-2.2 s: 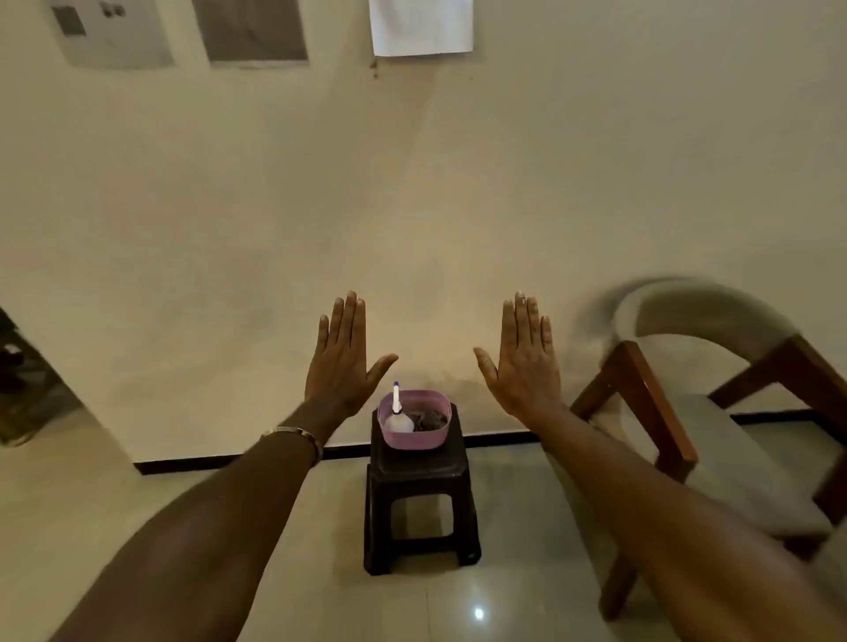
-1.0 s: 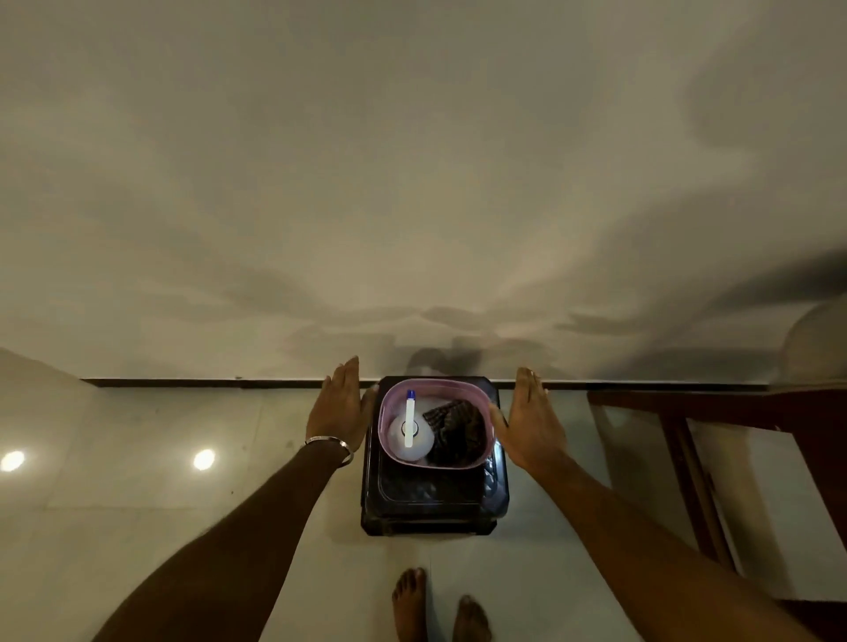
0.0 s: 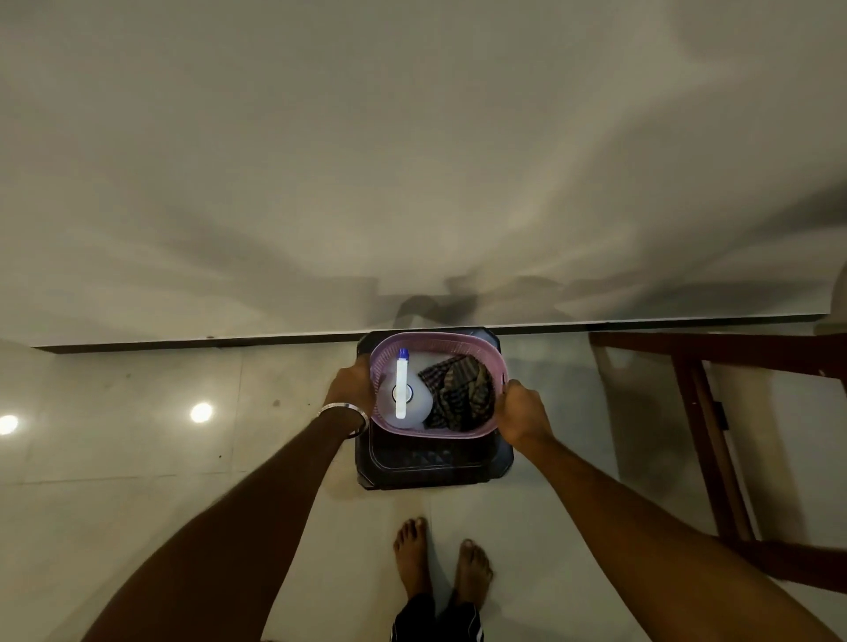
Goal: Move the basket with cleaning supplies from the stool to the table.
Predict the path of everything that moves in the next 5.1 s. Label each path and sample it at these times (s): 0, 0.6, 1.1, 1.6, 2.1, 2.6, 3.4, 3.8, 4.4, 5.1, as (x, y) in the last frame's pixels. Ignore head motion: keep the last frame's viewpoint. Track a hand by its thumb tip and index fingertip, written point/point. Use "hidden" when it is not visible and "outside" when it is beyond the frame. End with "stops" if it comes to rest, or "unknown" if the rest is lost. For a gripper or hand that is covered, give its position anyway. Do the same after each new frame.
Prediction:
pink plastic basket: (438, 385) (493, 400) outside outside outside hidden hidden hidden hidden hidden
white spray bottle with blue nozzle: (402, 393) (449, 420) outside outside hidden hidden hidden hidden hidden hidden
checkered rag: (458, 392) (520, 423) outside outside outside hidden hidden hidden hidden hidden
left hand: (378, 377)/(370, 367) (414, 394)/(404, 378) outside/(475, 630) outside outside unknown
right hand: (501, 396)/(505, 397) (590, 438)/(592, 444) outside outside unknown

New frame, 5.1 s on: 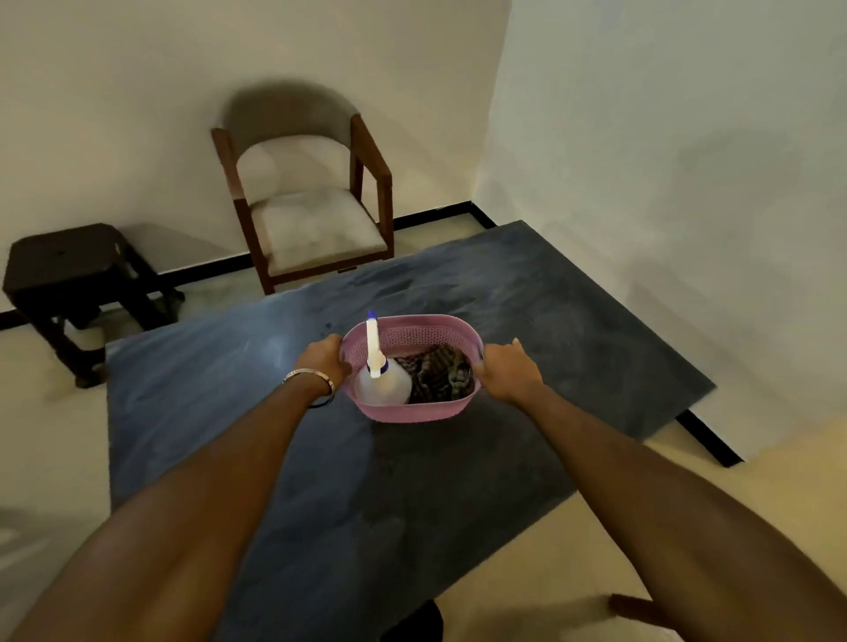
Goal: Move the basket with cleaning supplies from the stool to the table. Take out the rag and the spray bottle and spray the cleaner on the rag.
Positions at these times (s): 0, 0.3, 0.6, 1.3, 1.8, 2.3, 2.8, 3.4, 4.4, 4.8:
pink plastic basket: (412, 368) (398, 312) (388, 284) stops
white spray bottle with blue nozzle: (380, 369) (371, 316) (365, 291) (362, 284) (367, 278) (368, 276) (372, 246) (419, 327) (517, 410) (516, 410)
checkered rag: (438, 373) (419, 313) (407, 284) (403, 278) (390, 286) (391, 285) (451, 230) (477, 299) (515, 315) (513, 330)
left hand: (350, 361)/(343, 346) (348, 309)/(337, 303) (343, 282)/(331, 283) (345, 278)/(327, 272) (381, 278)/(350, 253) (376, 270)/(367, 273) (381, 232)/(369, 242) (428, 297)/(417, 277) (524, 369)/(525, 361) (527, 359)/(522, 356)
right hand: (480, 357)/(489, 373) (454, 296)/(461, 306) (435, 265)/(441, 273) (424, 258)/(429, 264) (391, 305)/(389, 270) (397, 279)/(393, 282) (461, 217)/(447, 221) (492, 276)/(467, 282) (526, 293)/(503, 301) (521, 310)/(499, 325)

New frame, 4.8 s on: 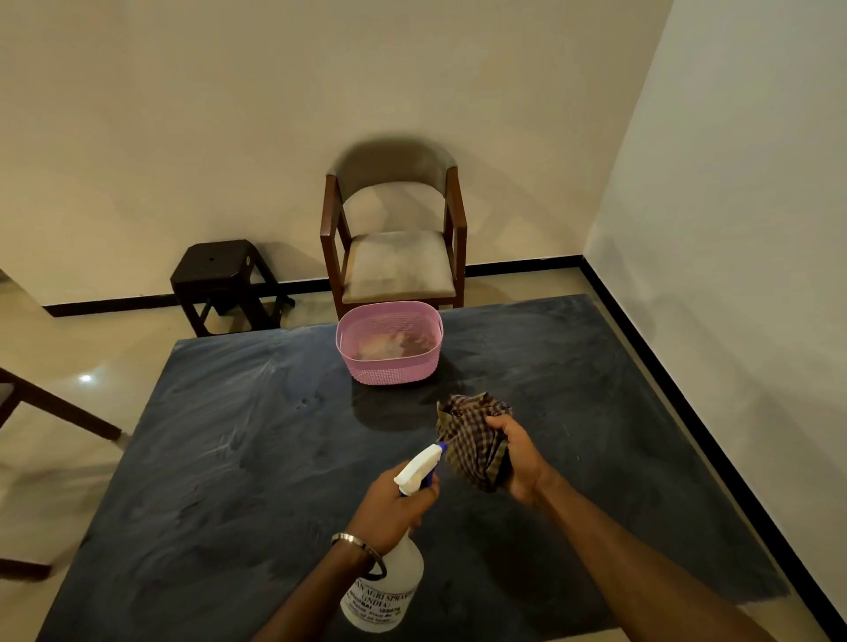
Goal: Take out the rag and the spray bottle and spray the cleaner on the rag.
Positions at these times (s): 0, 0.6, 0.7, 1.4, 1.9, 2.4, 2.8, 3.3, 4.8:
white spray bottle with blue nozzle: (394, 545) (368, 568) (371, 574) (374, 565) (374, 559) (376, 453) (361, 341) (369, 306) (366, 336)
checkered rag: (474, 439) (473, 427) (473, 427) (467, 436) (461, 440) (438, 405) (414, 339) (411, 310) (411, 335)
left hand: (437, 488)/(436, 481) (415, 514)/(417, 505) (420, 519)/(419, 510) (418, 507)/(418, 499) (412, 498)/(409, 486) (397, 413)/(393, 396) (376, 300)/(365, 290) (381, 274)/(364, 260) (367, 345)/(351, 315)
right hand: (483, 420)/(467, 426) (498, 408)/(470, 405) (497, 409)/(468, 405) (491, 416)/(465, 417) (488, 413)/(459, 416) (464, 381)/(436, 382) (435, 319)/(410, 318) (418, 292)/(405, 301) (428, 316)/(411, 316)

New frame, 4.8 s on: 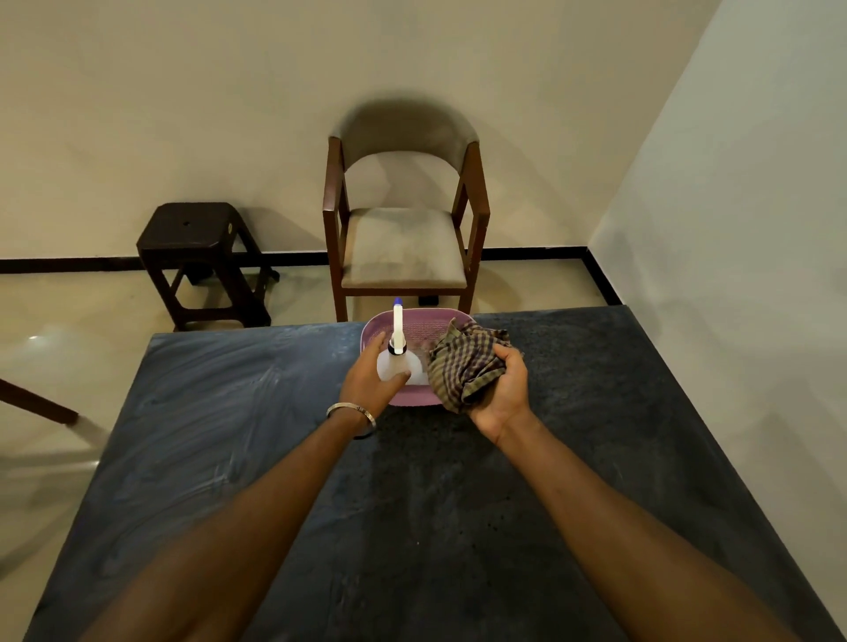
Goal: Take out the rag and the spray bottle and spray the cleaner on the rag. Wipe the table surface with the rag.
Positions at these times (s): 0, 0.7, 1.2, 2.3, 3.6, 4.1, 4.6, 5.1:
checkered rag: (466, 365) (510, 530) (429, 640) outside outside outside outside outside
left hand: (408, 372)/(386, 332) (375, 549)/(335, 493) outside/(223, 589) outside outside outside outside outside
right hand: (491, 345)/(463, 340) (549, 508)/(505, 489) (458, 614)/(417, 597) outside outside/(147, 631) outside outside outside

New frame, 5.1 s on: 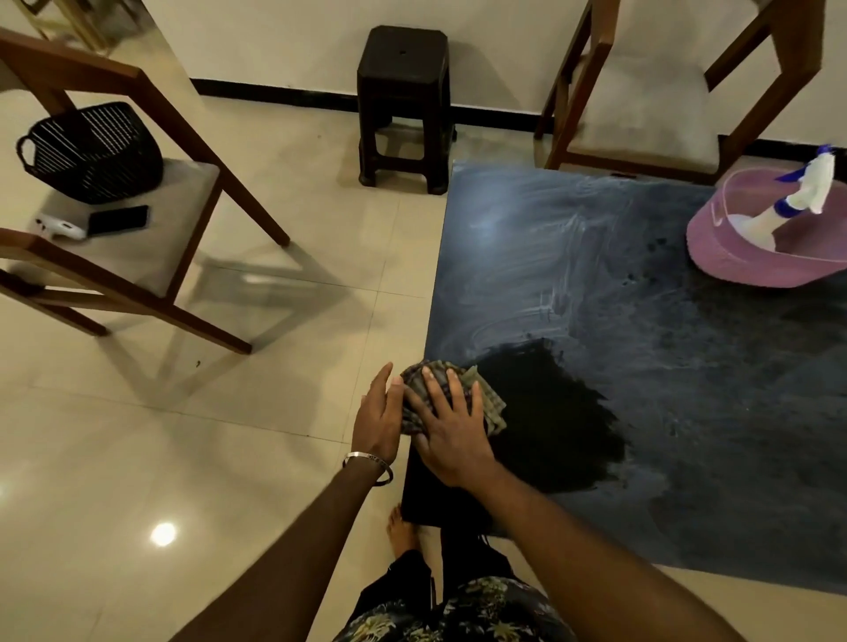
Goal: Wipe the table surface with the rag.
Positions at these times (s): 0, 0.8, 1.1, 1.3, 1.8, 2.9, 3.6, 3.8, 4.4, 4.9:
checkered rag: (450, 398) (506, 368) (499, 467) (607, 488) (496, 510) (471, 487) (464, 279) (466, 239) (477, 170) (628, 204)
left hand: (398, 377)/(393, 363) (439, 350)/(425, 333) (441, 390)/(427, 365) (450, 420)/(437, 391) (445, 450)/(429, 416) (425, 402)/(410, 378) (427, 265)/(419, 257) (435, 232)/(423, 223) (459, 178)/(442, 169) (461, 197)/(443, 188)
right hand: (415, 430)/(409, 386) (477, 395)/(480, 350) (473, 507)/(464, 454) (573, 509)/(580, 462) (459, 555)/(455, 498) (448, 527)/(425, 487) (431, 300)/(425, 271) (438, 254)/(432, 232) (452, 181)/(450, 158) (601, 202)/(616, 182)

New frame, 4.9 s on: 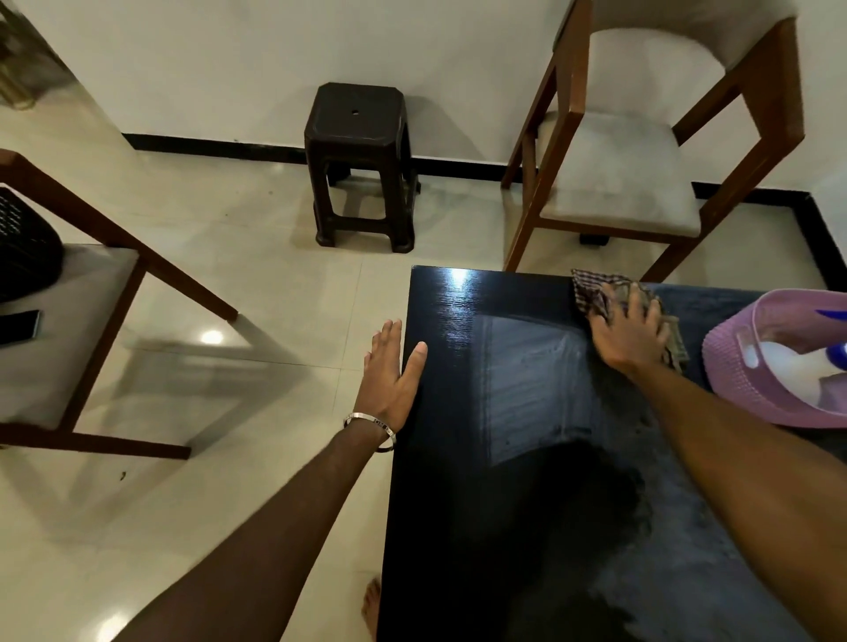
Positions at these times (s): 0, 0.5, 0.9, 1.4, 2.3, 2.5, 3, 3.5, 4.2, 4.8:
checkered rag: (627, 318) (465, 378) (580, 391) (596, 424) (478, 361) (524, 413) (597, 523) (717, 605) outside outside
left hand: (419, 346)/(397, 319) (413, 372)/(389, 338) (432, 404)/(404, 363) (471, 407)/(441, 366) (447, 374)/(419, 338) (446, 386)/(421, 346) (466, 477)/(431, 422) (501, 557)/(457, 486) outside/(520, 585) outside
right hand: (594, 315)/(609, 288) (440, 407)/(425, 365) (540, 401)/(551, 362) (566, 449)/(561, 404) (445, 392)/(438, 350) (505, 459)/(485, 409) (546, 542)/(559, 493) (680, 621)/(681, 560) outside outside/(779, 616)

